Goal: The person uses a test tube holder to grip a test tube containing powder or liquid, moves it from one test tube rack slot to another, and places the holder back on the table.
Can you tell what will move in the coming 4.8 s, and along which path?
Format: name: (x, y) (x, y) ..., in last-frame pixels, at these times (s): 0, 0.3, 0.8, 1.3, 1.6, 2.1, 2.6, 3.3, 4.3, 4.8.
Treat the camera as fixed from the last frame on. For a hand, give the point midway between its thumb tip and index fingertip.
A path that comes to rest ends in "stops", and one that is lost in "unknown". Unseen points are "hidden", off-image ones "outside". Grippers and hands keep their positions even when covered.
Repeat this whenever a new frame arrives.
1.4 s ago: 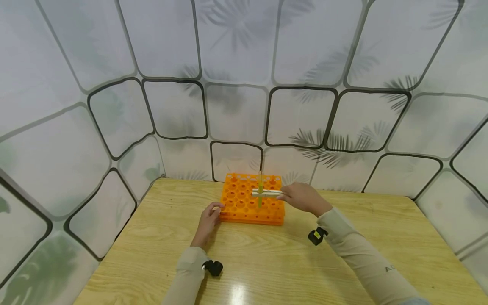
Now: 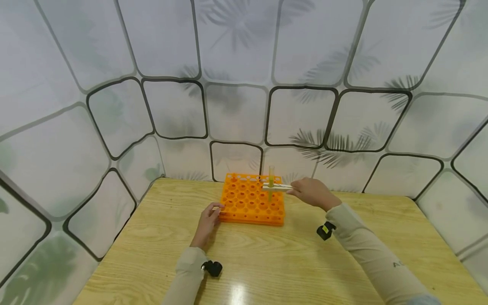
white test tube holder clamp: (278, 186) (280, 187) (286, 187) (288, 187) (289, 188) (290, 189) (289, 190) (289, 193) stops
test tube with yellow liquid: (271, 184) (272, 184) (278, 183) (280, 184) (281, 185) (282, 185) (282, 187) (282, 189) stops
right hand: (293, 195) (295, 195) (297, 195) (301, 196) (299, 195) (300, 196) (301, 199) (300, 200) stops

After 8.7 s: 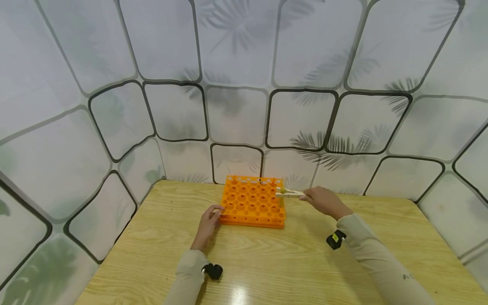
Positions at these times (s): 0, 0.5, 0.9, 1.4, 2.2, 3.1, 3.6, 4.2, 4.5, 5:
white test tube holder clamp: (292, 193) (292, 189) (292, 186) (293, 183) (294, 179) (294, 177) (294, 178) (296, 183) (294, 187) (295, 192)
right hand: (304, 202) (304, 198) (306, 195) (306, 193) (307, 188) (308, 185) (309, 187) (311, 193) (311, 197) (310, 202)

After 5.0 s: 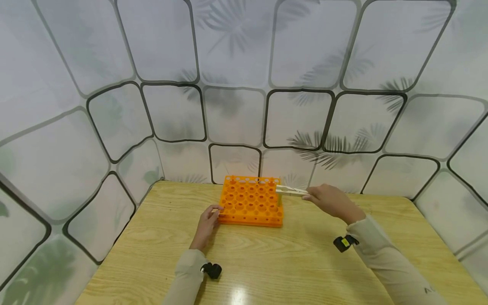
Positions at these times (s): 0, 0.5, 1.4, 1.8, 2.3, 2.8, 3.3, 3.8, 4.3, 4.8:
white test tube holder clamp: (293, 191) (294, 194) (297, 198) (299, 199) (303, 201) (312, 202) (321, 204) (323, 203) (318, 201) (316, 203)
right hand: (308, 201) (310, 204) (313, 208) (314, 209) (318, 211) (325, 213) (333, 216) (334, 215) (326, 211) (324, 210)

